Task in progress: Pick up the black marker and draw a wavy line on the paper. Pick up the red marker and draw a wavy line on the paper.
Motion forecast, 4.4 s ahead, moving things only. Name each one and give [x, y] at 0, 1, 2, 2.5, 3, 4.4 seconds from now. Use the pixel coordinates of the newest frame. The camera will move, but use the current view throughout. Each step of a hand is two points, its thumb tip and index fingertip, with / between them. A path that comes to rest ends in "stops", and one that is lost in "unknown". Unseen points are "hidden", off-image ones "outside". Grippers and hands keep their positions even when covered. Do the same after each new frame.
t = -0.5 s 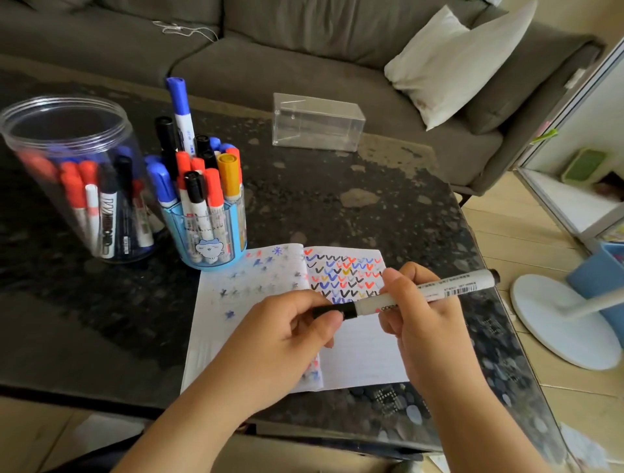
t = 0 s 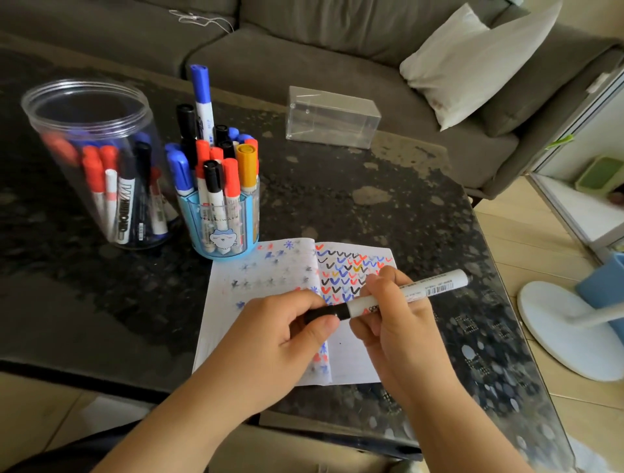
white marker with black cap: [390, 298] [93, 23] [113, 144] stops
blue pen holder full of markers: [220, 215] [220, 215] [220, 215] [259, 207] [346, 203] [345, 200]
red marker with black barrel: hidden hidden hidden [189, 194] [189, 194] [291, 200]
red marker cap: hidden hidden hidden hidden [211, 190] [317, 180]
left hand: [343, 310]/[351, 315] [11, 207]/outside [173, 239]/[159, 195] [231, 216]/[222, 156] [332, 210]/[329, 158] [243, 193]/[258, 181]
right hand: [361, 277]/[390, 306] outside [216, 231]/[263, 170] [238, 216]/[267, 167] [333, 205]/[355, 173] [290, 194]/[286, 190]

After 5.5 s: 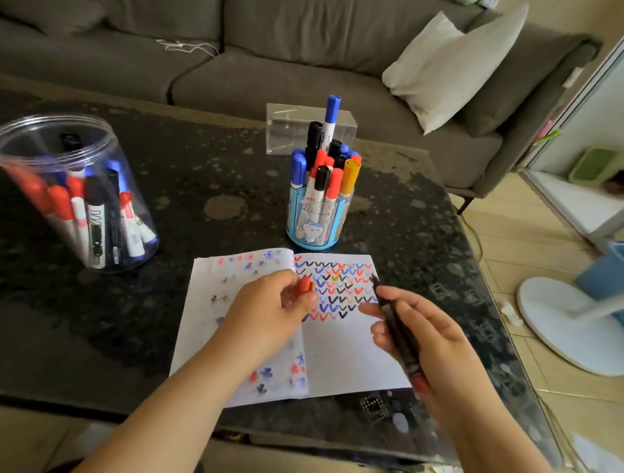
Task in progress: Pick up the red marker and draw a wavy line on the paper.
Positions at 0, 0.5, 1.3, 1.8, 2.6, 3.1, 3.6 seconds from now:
red marker with black barrel: [399, 335] [406, 309] [398, 312] [398, 290] [377, 281] [360, 287] [352, 325]
red marker cap: [304, 287] [306, 298] [307, 297] [307, 269] [316, 295] [314, 288] [306, 303]
left hand: [318, 286]/[311, 292] [319, 298]/[310, 304] [319, 292]/[312, 294] [303, 270]/[310, 270] [316, 285]/[327, 294] [314, 273]/[311, 296] [325, 301]/[326, 299]
right hand: [390, 306]/[373, 296] [374, 290]/[358, 303] [361, 302]/[380, 318] [368, 271]/[370, 294] [321, 269]/[334, 294] [402, 259]/[399, 293] [374, 329]/[365, 356]

